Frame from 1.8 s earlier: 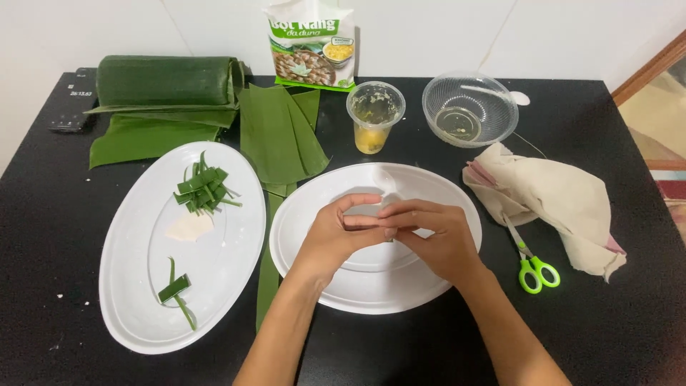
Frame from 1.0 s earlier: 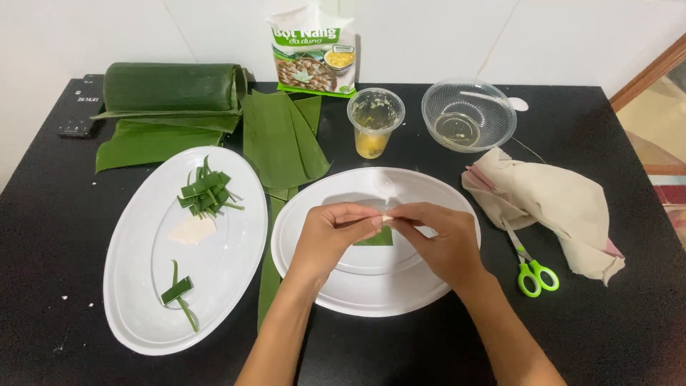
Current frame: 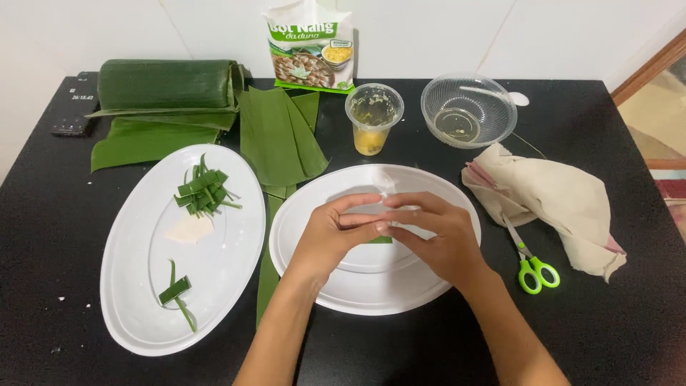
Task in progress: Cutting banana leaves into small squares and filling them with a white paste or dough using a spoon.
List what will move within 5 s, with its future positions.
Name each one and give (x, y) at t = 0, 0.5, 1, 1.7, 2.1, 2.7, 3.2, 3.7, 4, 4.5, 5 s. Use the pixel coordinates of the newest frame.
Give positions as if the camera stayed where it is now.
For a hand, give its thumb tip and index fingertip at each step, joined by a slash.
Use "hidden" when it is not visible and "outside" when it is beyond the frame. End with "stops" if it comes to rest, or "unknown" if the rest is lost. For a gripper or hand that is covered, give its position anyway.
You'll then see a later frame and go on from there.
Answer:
small banana leaf square: (378, 238) (378, 238) (378, 238) (368, 239) stops
left hand: (388, 227)/(380, 197) (391, 236)/(381, 198) (388, 233)/(378, 196) (350, 226)/(366, 227) (361, 249)/(357, 220) (364, 259)/(364, 222) stops
right hand: (388, 226)/(381, 211) (384, 232)/(378, 223) (384, 233)/(379, 220) (385, 233)/(375, 222) (375, 237)/(367, 227) (371, 236)/(366, 228) (384, 241)/(378, 235) (390, 245)/(377, 240) (391, 240)/(377, 234) (392, 239)/(379, 235) (388, 240)/(372, 238)

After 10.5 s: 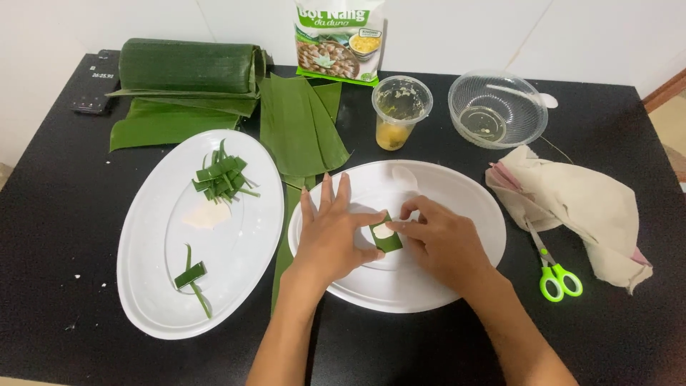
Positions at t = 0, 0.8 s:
right hand: (407, 234)/(393, 229) (422, 212)/(424, 196)

